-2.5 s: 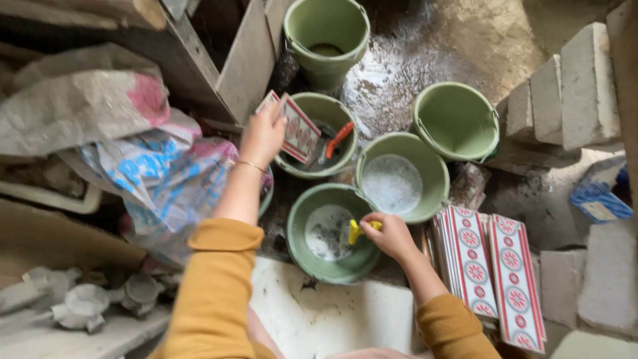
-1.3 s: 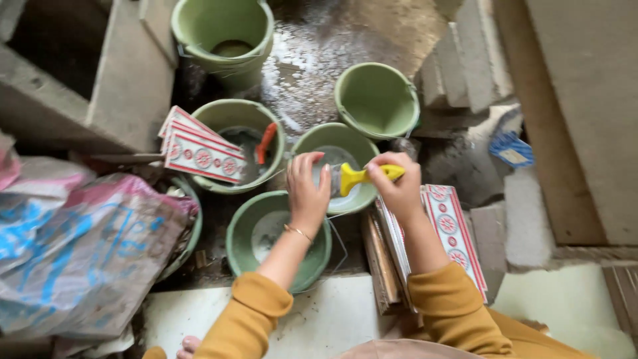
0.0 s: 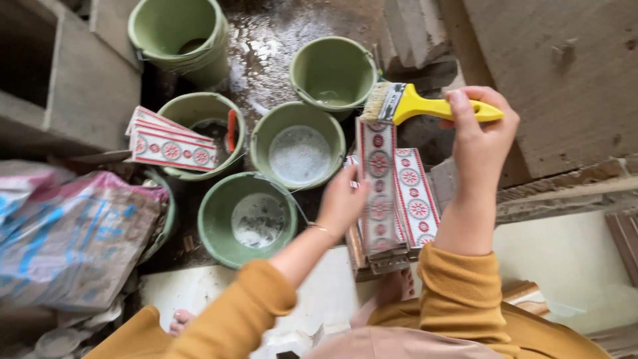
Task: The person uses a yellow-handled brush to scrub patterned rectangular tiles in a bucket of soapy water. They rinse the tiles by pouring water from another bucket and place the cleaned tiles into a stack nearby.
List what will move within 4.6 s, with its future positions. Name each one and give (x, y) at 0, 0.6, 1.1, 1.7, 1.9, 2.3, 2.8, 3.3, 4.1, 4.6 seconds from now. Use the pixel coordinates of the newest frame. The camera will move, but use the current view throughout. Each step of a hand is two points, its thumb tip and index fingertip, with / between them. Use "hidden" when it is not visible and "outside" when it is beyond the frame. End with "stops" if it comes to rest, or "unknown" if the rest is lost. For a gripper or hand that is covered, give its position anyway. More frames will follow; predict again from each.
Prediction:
yellow-handled paintbrush: (424, 106) (246, 207) (237, 208) (250, 231) (240, 226) (242, 227) (237, 231) (252, 229) (243, 218) (244, 189)
red and white patterned tile: (379, 185) (239, 208) (216, 222) (222, 222) (217, 224) (215, 220) (226, 217) (225, 218) (229, 218) (234, 220)
left hand: (367, 182)/(365, 172) (235, 220)/(219, 208) (198, 209)/(209, 213) (193, 210)/(211, 213) (185, 214)/(206, 217) (184, 211)/(206, 214) (201, 206)/(216, 206) (199, 203)/(215, 205) (206, 204)/(214, 202) (209, 211)/(222, 206)
right hand: (454, 91)/(454, 94) (243, 201)/(247, 196) (244, 196)/(243, 193) (249, 234)/(253, 232) (242, 221)/(244, 219) (247, 220)/(245, 220) (239, 222)/(240, 222) (251, 238)/(254, 236) (242, 211)/(244, 211) (253, 175)/(251, 176)

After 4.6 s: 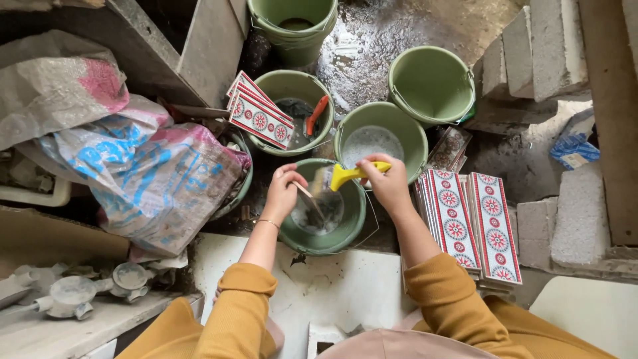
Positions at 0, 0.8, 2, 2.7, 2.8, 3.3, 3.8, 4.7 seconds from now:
yellow-handled paintbrush: (346, 175) (323, 207) (325, 198) (340, 205) (332, 198) (338, 210) (331, 180) (330, 193)
left hand: (290, 186)/(305, 184) (309, 182)/(307, 176) (282, 172)/(287, 183) (289, 179)/(287, 184) (292, 185)/(288, 184) (288, 199)/(282, 188) (290, 197)/(296, 185) (284, 193)/(289, 180)
right hand: (360, 163)/(357, 163) (324, 210)/(325, 205) (342, 193)/(336, 191) (343, 202)/(343, 202) (341, 193)/(338, 193) (335, 219)/(338, 217) (353, 169)/(355, 169) (345, 183)/(340, 184)

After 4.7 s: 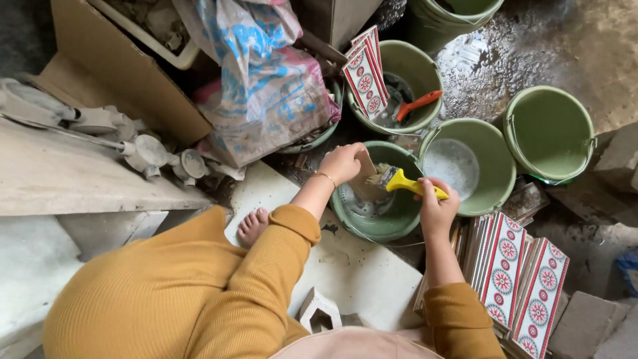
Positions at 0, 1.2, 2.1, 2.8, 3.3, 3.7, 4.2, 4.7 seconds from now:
yellow-handled paintbrush: (404, 183) (414, 185) (457, 179) (429, 182) (430, 170) (420, 179) (426, 178) (387, 202)
red and white patterned tile: (365, 175) (384, 184) (396, 195) (387, 180) (382, 176) (374, 167) (381, 172) (364, 157)
left hand: (357, 162)/(366, 152) (388, 173)/(397, 156) (404, 207)/(393, 185) (394, 184)/(390, 175) (382, 171)/(384, 163) (374, 171)/(375, 163) (371, 154)/(375, 147) (364, 146)/(366, 140)
right hand: (424, 182)/(418, 180) (437, 178)/(433, 176) (491, 173)/(480, 176) (452, 179)/(448, 180) (465, 174)/(458, 172) (449, 182)/(448, 182) (461, 183)/(452, 182) (388, 208)/(390, 206)

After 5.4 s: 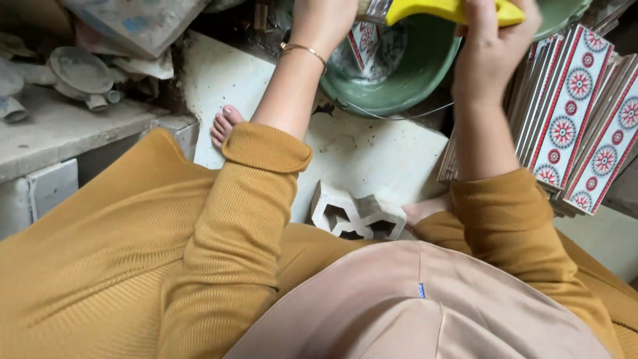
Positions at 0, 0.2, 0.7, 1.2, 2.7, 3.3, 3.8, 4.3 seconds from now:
yellow-handled paintbrush: (424, 6) (395, 47) (383, 63) (386, 55) hidden hidden (415, 3) (387, 85)
red and white patterned tile: (363, 40) (353, 19) (355, 22) (356, 28) (371, 14) (377, 6) (362, 26) (342, 34)
left hand: (347, 1)/(338, 10) outside outside/(328, 7) (332, 2)/(327, 15) outside/(353, 3) outside/(351, 5) outside outside/(313, 11)
right hand: outside/(484, 2) (408, 46)/(402, 47) (391, 52)/(386, 57) (402, 38)/(400, 41) unknown

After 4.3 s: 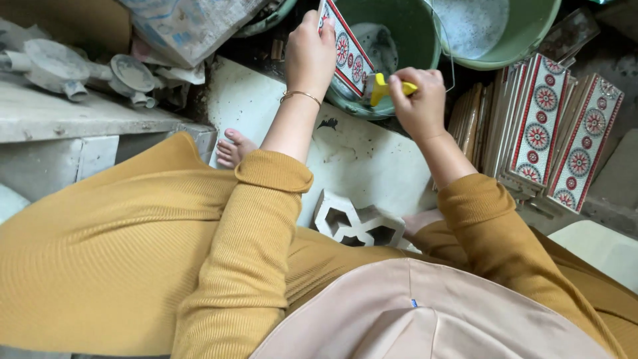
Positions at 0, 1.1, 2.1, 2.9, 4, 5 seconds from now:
yellow-handled paintbrush: (383, 89) (399, 69) (393, 69) (394, 63) (399, 45) (395, 56)
red and white patterned tile: (346, 49) (339, 57) (336, 51) (381, 31) (375, 27) (375, 21)
left hand: (329, 20)/(324, 32) (308, 11)/(298, 25) (317, 8)/(309, 24) (377, 35)/(381, 36) (365, 20)/(368, 27) (371, 16)/(370, 27)
right hand: (394, 77)/(392, 84) (433, 47)/(420, 61) (430, 42)/(416, 60) (398, 63)/(405, 56) (402, 53)/(405, 36) (407, 53)/(406, 48)

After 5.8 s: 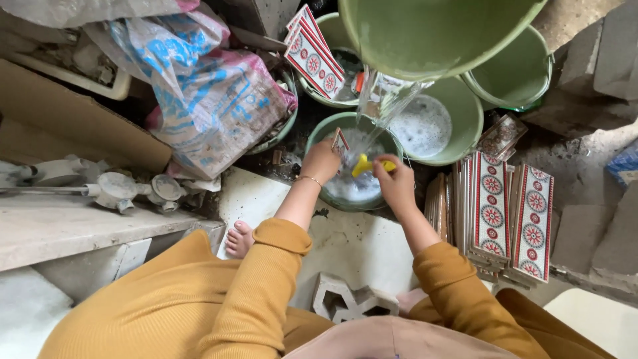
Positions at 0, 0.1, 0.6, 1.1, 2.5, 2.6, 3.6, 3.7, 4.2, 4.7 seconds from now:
yellow-handled paintbrush: (366, 165) (367, 160) (374, 159) (370, 150) (386, 154) (377, 145) (383, 162) (384, 157) (374, 153) (370, 149)
red and white patterned tile: (340, 146) (340, 146) (341, 149) (327, 146) (341, 156) (330, 146) (349, 133) (348, 123) (330, 53) (319, 51)
left hand: (337, 152)/(337, 151) (336, 151)/(337, 149) (331, 152)/(335, 148) (317, 143)/(307, 112) (335, 147)/(341, 147) (321, 142)/(331, 131) (331, 95)/(330, 95) (337, 88)/(332, 79) (323, 36)/(329, 18) (319, 69)/(318, 32)
right hand: (375, 166)/(373, 160) (376, 161)/(375, 155) (379, 160)/(381, 154) (382, 149)/(379, 144) (397, 146)/(397, 144) (397, 138)/(393, 139) (387, 159)/(388, 158) (395, 152)/(395, 152) (380, 153)/(378, 154) (377, 152)/(375, 152)

